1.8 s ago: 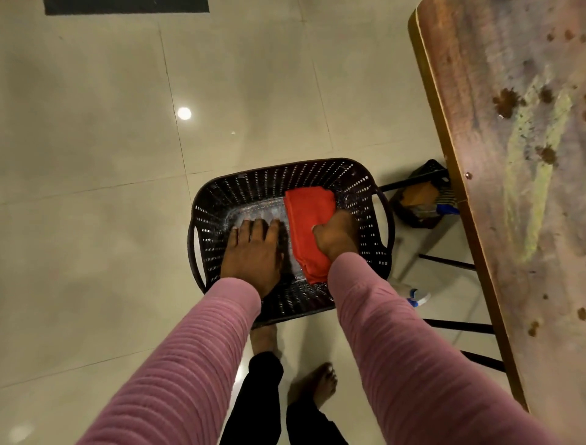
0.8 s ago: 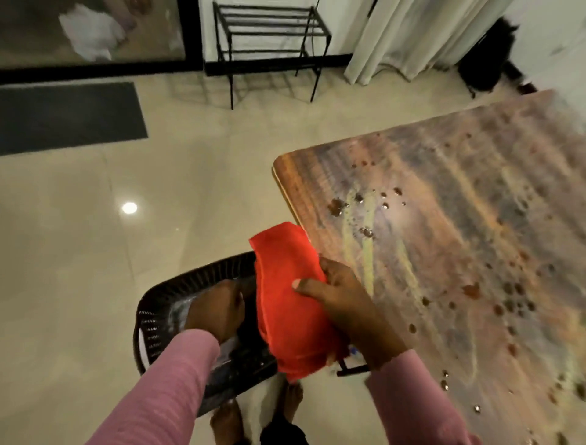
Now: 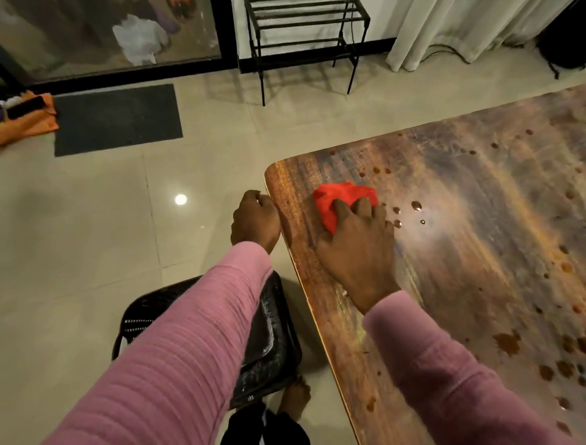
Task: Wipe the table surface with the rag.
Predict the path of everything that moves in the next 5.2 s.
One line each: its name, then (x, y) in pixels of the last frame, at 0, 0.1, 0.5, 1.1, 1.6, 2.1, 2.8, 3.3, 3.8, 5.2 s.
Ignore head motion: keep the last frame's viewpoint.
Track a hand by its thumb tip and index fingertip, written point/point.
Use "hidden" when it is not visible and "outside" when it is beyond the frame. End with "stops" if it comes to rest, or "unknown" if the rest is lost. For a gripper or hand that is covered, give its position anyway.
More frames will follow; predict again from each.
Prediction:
red cloth rag: (343, 200) (338, 201) (322, 199) (306, 186) (288, 166) (273, 169) (304, 189) (320, 220) (348, 228) (342, 277)
left hand: (258, 192)/(262, 196) (256, 188)/(265, 197) (254, 165)/(269, 180) (260, 163)/(272, 186) (262, 166)/(281, 180) (267, 183)/(281, 187) (253, 171)/(271, 187) (261, 168)/(268, 175) (260, 170)/(266, 176) (280, 225)/(270, 222)
right hand: (324, 230)/(337, 210) (315, 233)/(333, 202) (301, 226)/(305, 200) (299, 208)/(299, 188) (290, 186)/(283, 167) (279, 189)/(270, 172) (305, 213)/(298, 195) (317, 250)/(309, 229) (345, 259)/(339, 238) (346, 310)/(337, 286)

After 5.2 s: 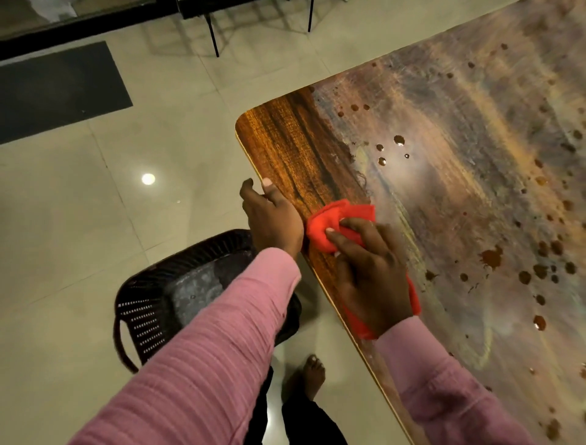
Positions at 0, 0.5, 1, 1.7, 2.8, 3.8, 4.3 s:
red cloth rag: (335, 223) (395, 236) (391, 258) (414, 297) (438, 361) (441, 442) outside
left hand: (263, 181)/(251, 179) (280, 200)/(268, 191) (277, 201)/(262, 191) (315, 271)/(288, 261) (316, 273)/(298, 257) (360, 331)/(333, 314) (364, 335)/(334, 318)
right hand: (344, 254)/(332, 232) (395, 268)/(384, 243) (396, 291)/(381, 268) (421, 331)/(404, 304) (453, 404)/(428, 375) outside outside

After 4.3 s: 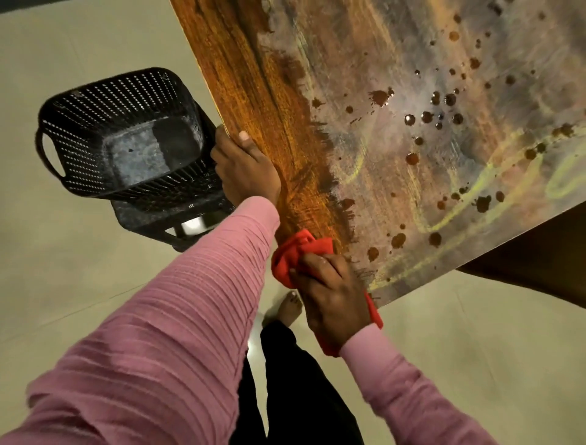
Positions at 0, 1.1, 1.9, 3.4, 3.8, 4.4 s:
red cloth rag: (299, 255) (322, 302) (430, 228) (365, 203) (333, 202) (345, 176)
left hand: (239, 134)/(221, 128) (252, 175)/(231, 168) (263, 239)/(242, 239) (267, 238)/(254, 239) (271, 235)/(247, 228) (252, 160)/(228, 150)
right hand: (297, 283)/(292, 273) (334, 329)/(319, 317) (439, 253)/(423, 237) (377, 234)/(360, 214) (348, 231)/(327, 216) (359, 205)/(342, 190)

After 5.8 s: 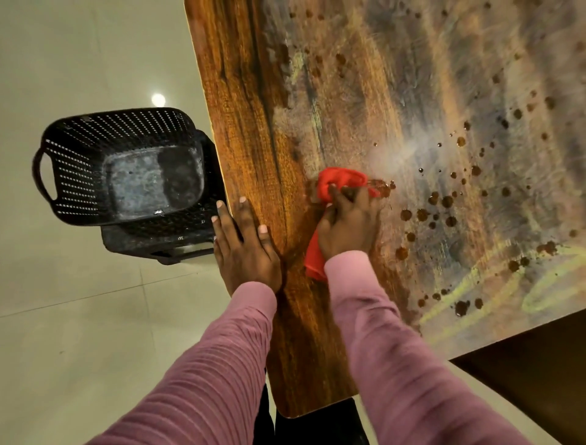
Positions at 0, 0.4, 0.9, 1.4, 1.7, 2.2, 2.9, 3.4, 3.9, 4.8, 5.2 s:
red cloth rag: (341, 184) (362, 159) (362, 139) (313, 136) (315, 124) (286, 102) (283, 87) (268, 69) (255, 43) outside outside
left hand: (257, 227)/(238, 201) (258, 226)/(237, 200) (257, 226)/(236, 199) (255, 218)/(231, 196) (224, 137)/(198, 115) (229, 117)/(210, 99) (230, 118)/(213, 99) (230, 119)/(212, 98) (212, 38)/(192, 18) (218, 43)/(202, 24) (218, 42)/(200, 25)
right hand: (330, 211)/(329, 191) (362, 182)/(359, 163) (356, 163)/(352, 144) (314, 164)/(308, 142) (313, 146)/(307, 130) (291, 127)/(283, 113) (290, 107)/(282, 104) (279, 94)/(269, 82) (264, 68)/(256, 57) (238, 4)/outside outside

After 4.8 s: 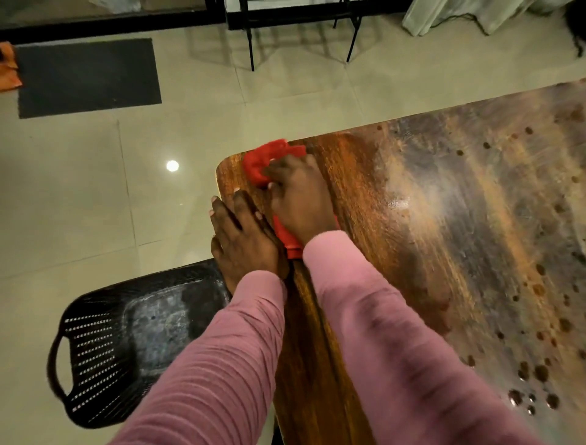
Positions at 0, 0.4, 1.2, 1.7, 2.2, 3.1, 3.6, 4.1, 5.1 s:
red cloth rag: (267, 160) (309, 137) (408, 124) (414, 124) (427, 147) (411, 235) (452, 266) (457, 308) (437, 427)
left hand: (253, 216)/(235, 195) (254, 216)/(233, 197) (347, 187)/(332, 160) (346, 190)/(331, 163) (347, 192)/(332, 165) (346, 194)/(333, 166) (358, 195)/(345, 165) (408, 291)/(397, 257) (413, 295)/(400, 260)
right hand: (274, 180)/(269, 169) (310, 157)/(310, 146) (414, 138)/(398, 131) (422, 139)/(412, 129) (434, 161)/(422, 150) (424, 261)/(412, 247) (463, 297)/(452, 279) (462, 341)/(451, 320) outside

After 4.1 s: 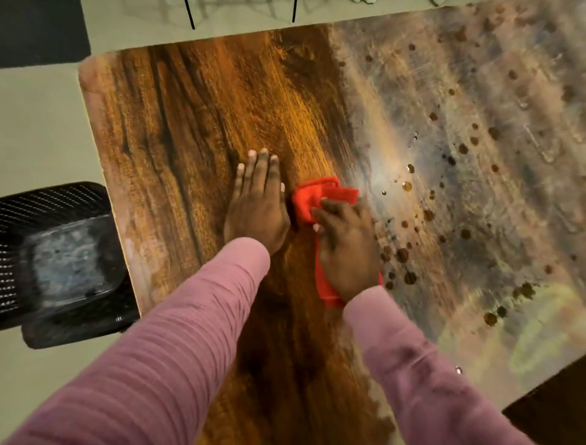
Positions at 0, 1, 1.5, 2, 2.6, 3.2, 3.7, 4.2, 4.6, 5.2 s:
red cloth rag: (320, 196) (300, 303) (320, 319) (348, 349) (332, 443) (397, 423) (425, 395) (435, 355) (507, 281) (472, 251)
left hand: (275, 183)/(268, 154) (279, 186)/(271, 158) (281, 188)/(273, 160) (312, 288)/(307, 255) (314, 285)/(306, 250) (317, 288)/(310, 253) (369, 287)/(354, 255) (364, 286)/(343, 256) (365, 287)/(345, 256) (369, 287)/(346, 255)
right hand: (324, 226)/(316, 209) (314, 338)/(301, 322) (330, 354)/(319, 337) (359, 386)/(344, 369) outside outside/(391, 442) (439, 437)/(429, 417) (448, 392)/(438, 374) (507, 308)/(502, 292) (469, 277)/(464, 259)

